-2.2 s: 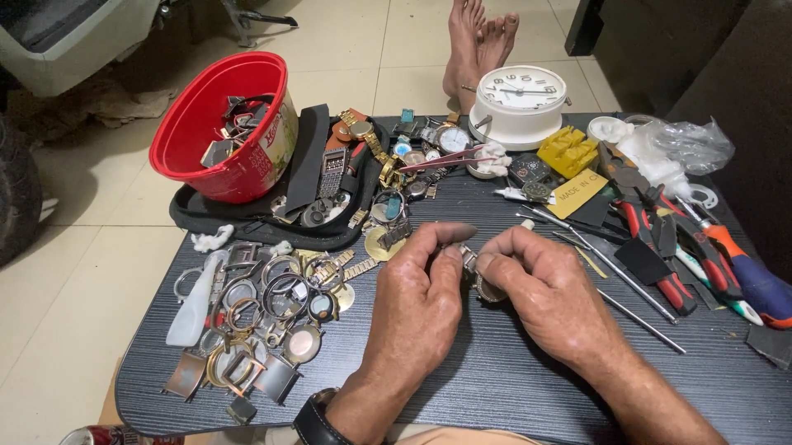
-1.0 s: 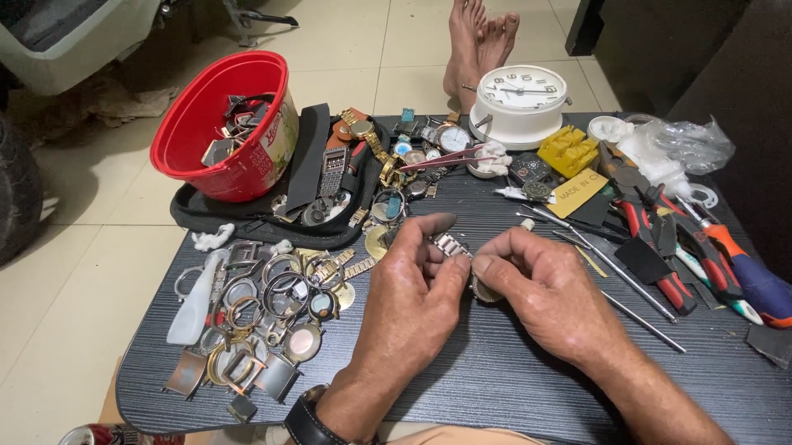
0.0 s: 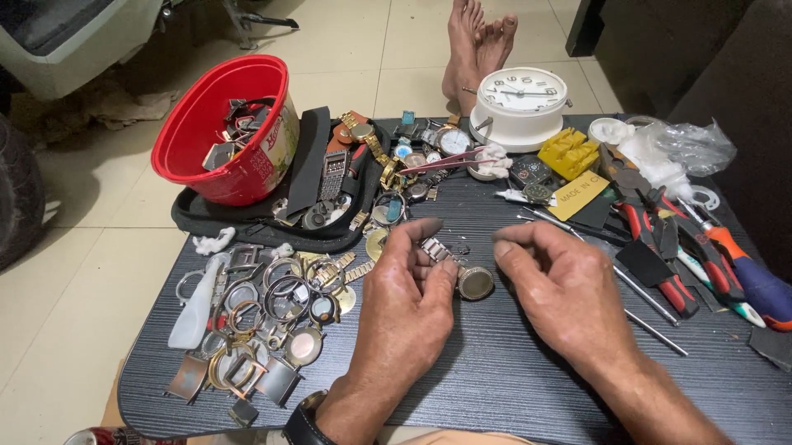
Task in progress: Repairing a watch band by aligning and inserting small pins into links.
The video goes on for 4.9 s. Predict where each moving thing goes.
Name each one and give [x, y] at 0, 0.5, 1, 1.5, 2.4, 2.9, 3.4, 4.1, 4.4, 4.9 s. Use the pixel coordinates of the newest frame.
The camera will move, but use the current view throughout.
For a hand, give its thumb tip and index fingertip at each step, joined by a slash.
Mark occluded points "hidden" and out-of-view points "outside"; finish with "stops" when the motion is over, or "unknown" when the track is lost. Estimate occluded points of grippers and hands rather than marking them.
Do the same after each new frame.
right hand: [505, 255]/[497, 248] [475, 267]/[475, 262] [477, 256]/[483, 264] [491, 257]/[477, 248] [482, 270]/[485, 236] [486, 270]/[488, 235] [487, 270]/[491, 236] [486, 265]/[491, 237] [486, 265]/[492, 241] [487, 263]/[495, 244]

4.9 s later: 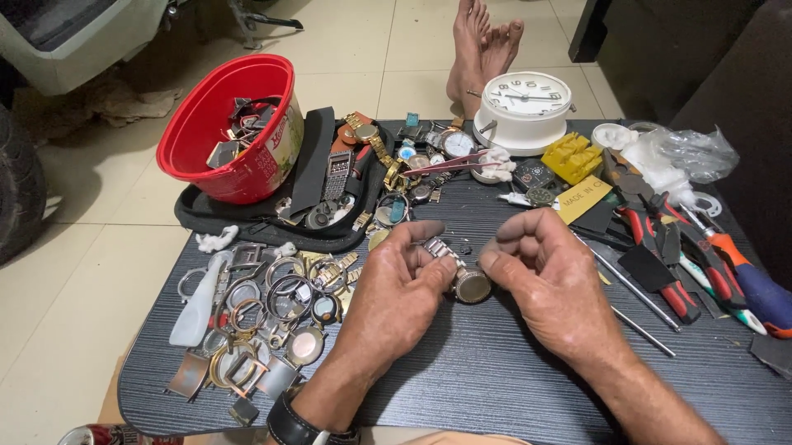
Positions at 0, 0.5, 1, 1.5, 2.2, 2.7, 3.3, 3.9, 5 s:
silver watch with metal link band: [459, 268] [461, 265] [462, 265] [459, 266] [455, 263] [453, 259] [460, 256] [470, 263] [479, 260]
left hand: [449, 266]/[438, 229] [452, 264]/[441, 228] [454, 266]/[444, 230] [450, 265]/[440, 227] [446, 264]/[437, 226] [446, 262]/[437, 224] [456, 261]/[451, 226] [468, 275]/[469, 244] [478, 273]/[468, 233]
right hand: [489, 263]/[498, 243] [487, 263]/[499, 242] [489, 261]/[501, 237] [511, 262]/[523, 242] [481, 287]/[473, 264] [480, 252]/[485, 232] [484, 253]/[477, 239] [483, 253]/[479, 243] [501, 241]/[511, 227]

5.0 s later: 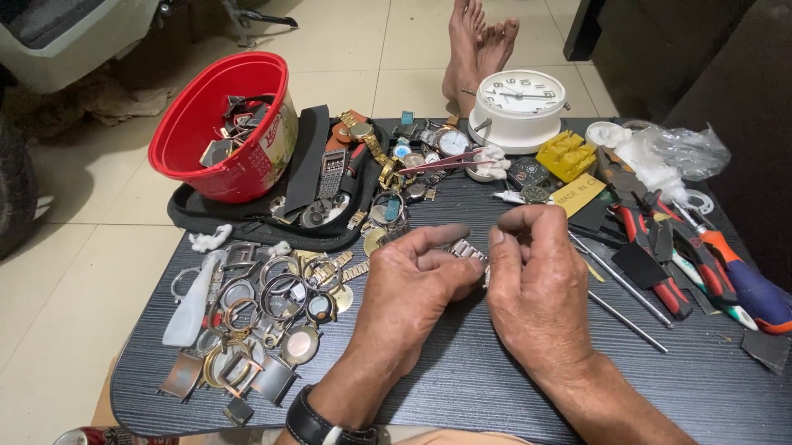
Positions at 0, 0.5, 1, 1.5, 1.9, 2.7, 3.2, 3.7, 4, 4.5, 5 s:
silver watch with metal link band: [475, 260] [479, 270] [482, 274] [484, 277] [485, 279] [486, 287] [485, 287] [483, 278] stops
left hand: [475, 272]/[465, 233] [469, 273]/[459, 236] [471, 277]/[465, 239] [472, 278]/[469, 243] [474, 280]/[471, 244] [472, 284]/[474, 249] [473, 285]/[476, 249] [472, 280]/[470, 243] stops
right hand: [497, 240]/[507, 226] [499, 246]/[512, 224] [500, 262]/[508, 229] [501, 262]/[510, 231] [504, 264]/[512, 231] [503, 270]/[506, 237] [499, 274]/[497, 245] [502, 260]/[483, 251] [491, 263]/[489, 256] [494, 265]/[492, 249] [499, 259]/[501, 242]

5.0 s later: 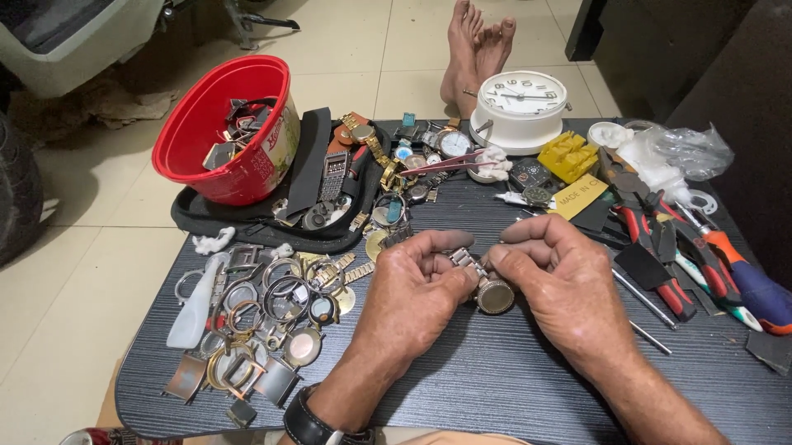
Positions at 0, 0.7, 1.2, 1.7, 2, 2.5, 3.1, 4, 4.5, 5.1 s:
small metal hammer: [635, 326] [635, 326] [635, 326] [635, 326] [635, 326] [635, 326] [635, 326] [635, 326] [635, 326] [525, 247]
left hand: [469, 278]/[469, 244] [472, 278]/[469, 243] [471, 276]/[470, 243] [467, 278]/[470, 245] [466, 274]/[466, 239] [464, 271]/[462, 237] [470, 274]/[472, 240] [503, 292]/[486, 251] [464, 276]/[475, 252] [466, 281]/[457, 229]
right hand: [499, 259]/[502, 243] [496, 261]/[501, 246] [497, 264]/[505, 245] [492, 271]/[497, 249] [501, 276]/[486, 263] [488, 291]/[481, 276] [489, 306]/[486, 285] [522, 288]/[494, 267] [529, 263]/[528, 250] [539, 262]/[547, 248]

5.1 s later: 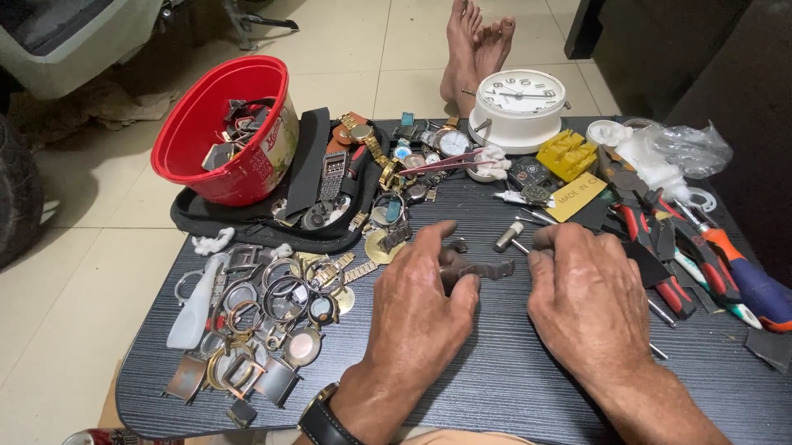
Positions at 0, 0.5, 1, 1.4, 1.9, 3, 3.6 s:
silver watch with metal link band: [473, 269] [473, 269] [451, 271] [449, 273] [447, 273] [445, 256] [415, 241]
small metal hammer: [522, 247] [523, 254] [495, 264] [493, 264] [490, 263] [600, 285] [600, 285]
left hand: [463, 282]/[455, 230] [459, 280]/[451, 224] [456, 283]/[435, 220] [452, 282]/[421, 216] [449, 282]/[413, 213] [469, 270]/[457, 245] [423, 249]/[418, 227]
right hand: [536, 262]/[545, 248] [538, 270]/[554, 281] [514, 284]/[516, 284] [511, 284]/[513, 280] [508, 283]/[507, 282] [486, 299]/[471, 254] [500, 266]/[484, 240]

